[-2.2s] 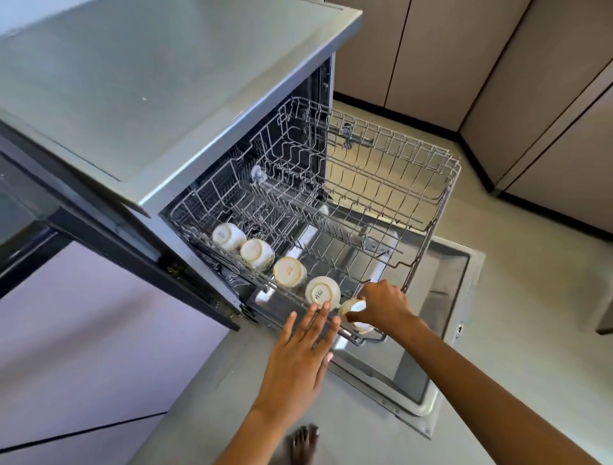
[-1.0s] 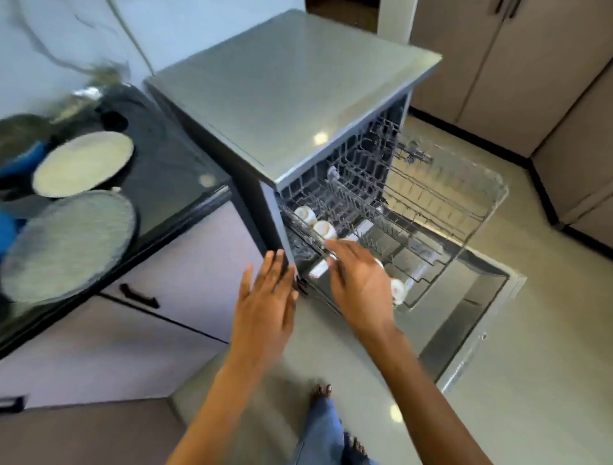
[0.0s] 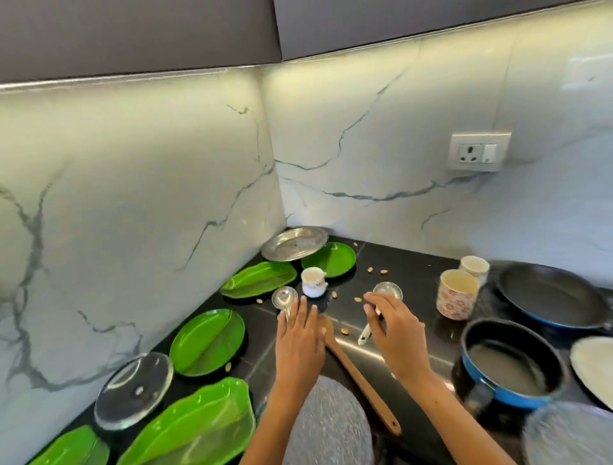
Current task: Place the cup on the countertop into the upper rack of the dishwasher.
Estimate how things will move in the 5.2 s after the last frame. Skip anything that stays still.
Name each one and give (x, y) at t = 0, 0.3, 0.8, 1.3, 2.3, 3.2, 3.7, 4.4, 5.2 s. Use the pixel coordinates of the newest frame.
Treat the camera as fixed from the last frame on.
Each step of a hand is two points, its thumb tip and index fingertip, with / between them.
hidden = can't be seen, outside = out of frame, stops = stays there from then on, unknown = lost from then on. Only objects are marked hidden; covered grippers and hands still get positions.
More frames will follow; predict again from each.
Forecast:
small white patterned teacup: (313, 282) (313, 282) (322, 277) (524, 360) hidden outside outside outside outside
left hand: (320, 334)/(315, 323) (312, 308)/(311, 285) (324, 298)/(322, 276) (542, 370)/(544, 327) outside outside outside outside outside
right hand: (369, 310)/(366, 299) (360, 294)/(357, 287) (373, 298)/(371, 291) (509, 399)/(542, 342) unknown

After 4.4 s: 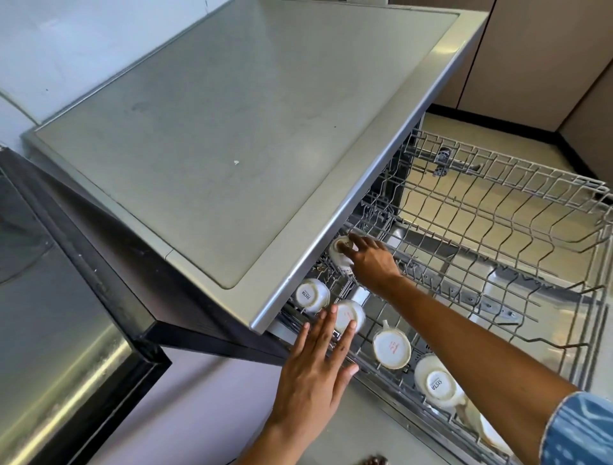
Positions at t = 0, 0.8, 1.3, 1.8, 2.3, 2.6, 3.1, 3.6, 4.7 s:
small white patterned teacup: outside outside outside outside outside outside outside outside (489, 369)
left hand: (356, 361)/(350, 320) (353, 356)/(349, 319) outside unknown
right hand: (351, 261)/(335, 241) (374, 280)/(373, 264) outside unknown

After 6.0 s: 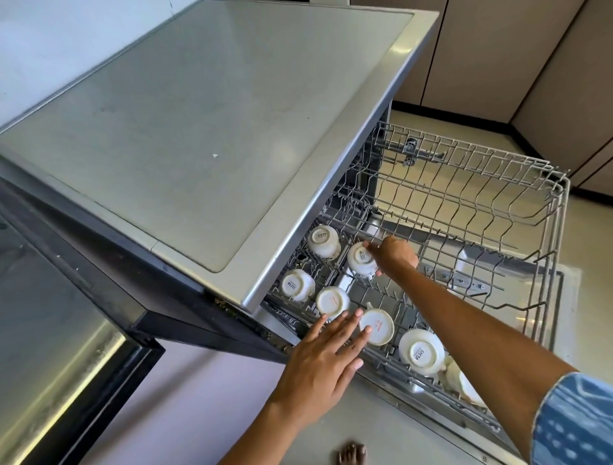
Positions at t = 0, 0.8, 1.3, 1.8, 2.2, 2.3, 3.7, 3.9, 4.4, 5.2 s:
small white patterned teacup: (363, 260) (358, 257) (351, 255) (365, 262) (364, 264) (364, 263) (354, 256) stops
left hand: (359, 354)/(366, 324) (361, 356)/(366, 323) (361, 357)/(366, 324) (357, 356)/(366, 323) (360, 357)/(366, 322) (360, 357)/(366, 322) (281, 452)/(265, 355) unknown
right hand: (365, 241)/(380, 261) (369, 255)/(383, 257) (363, 258)/(339, 241) (374, 270)/(351, 242) (376, 269)/(354, 243) (375, 268)/(352, 242) (389, 423)/(368, 386) unknown

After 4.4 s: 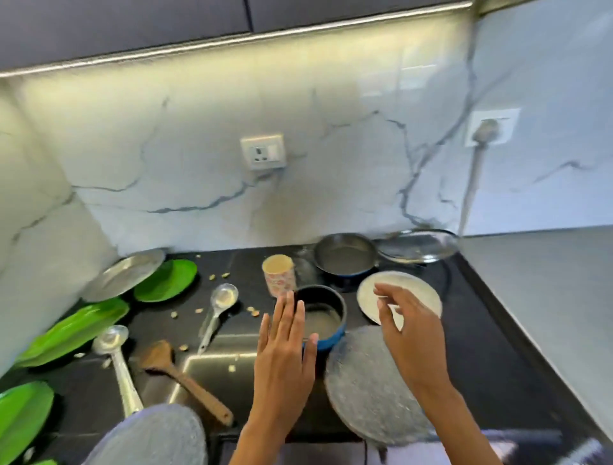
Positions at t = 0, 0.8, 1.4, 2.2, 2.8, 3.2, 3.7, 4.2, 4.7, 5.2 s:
red floral mug: (279, 275) (281, 271) (364, 260) outside outside outside outside outside outside outside
left hand: (315, 329)/(302, 303) (287, 273)/(290, 251) (371, 272)/(377, 241) outside outside outside outside outside outside outside
right hand: (382, 304)/(376, 288) (325, 271)/(320, 260) (386, 302)/(403, 275) outside outside outside outside outside outside outside

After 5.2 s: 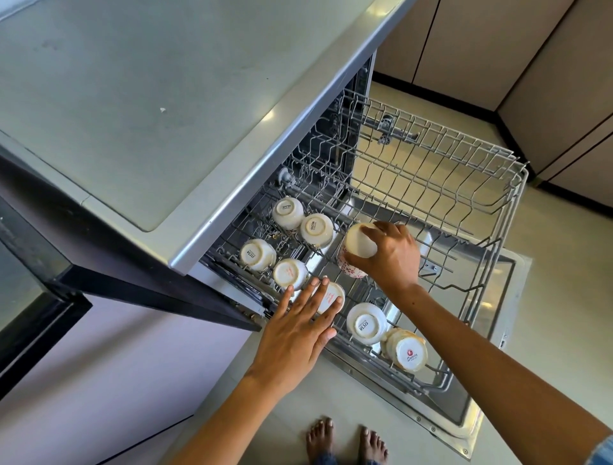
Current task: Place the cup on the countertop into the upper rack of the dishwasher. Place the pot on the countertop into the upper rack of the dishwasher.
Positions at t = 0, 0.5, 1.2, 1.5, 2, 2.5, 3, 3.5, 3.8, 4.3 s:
left hand: (332, 325)/(337, 296) (333, 326)/(338, 296) (333, 327)/(339, 296) (332, 327)/(337, 296) (332, 327)/(339, 294) (331, 326)/(338, 293) (328, 325)/(329, 292) outside unknown
right hand: (345, 259)/(366, 234) (354, 261)/(366, 228) (346, 252)/(365, 233) (347, 256)/(360, 222) (349, 264)/(368, 233) (359, 268)/(371, 238) (363, 298)/(361, 286) (244, 407)/(234, 374) unknown

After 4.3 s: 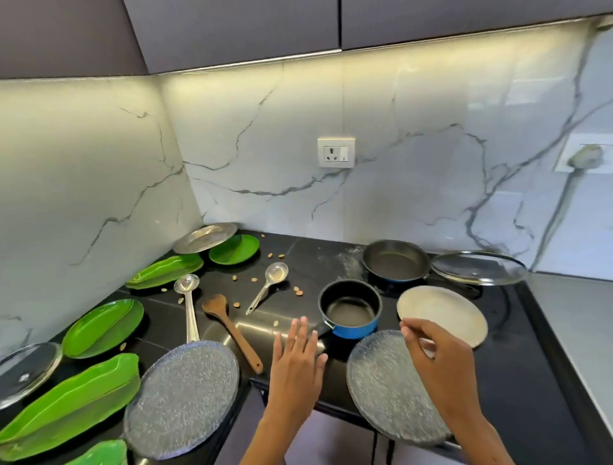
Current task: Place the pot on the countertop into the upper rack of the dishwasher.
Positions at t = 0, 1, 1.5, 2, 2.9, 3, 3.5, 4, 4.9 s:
blue saucepan with black handle: (350, 309) (385, 283) outside hidden outside outside outside outside outside
left hand: (323, 360)/(317, 350) (351, 336)/(338, 334) outside outside outside outside outside outside (440, 383)/(433, 379)
right hand: (404, 332)/(401, 322) (447, 390)/(446, 379) outside unknown

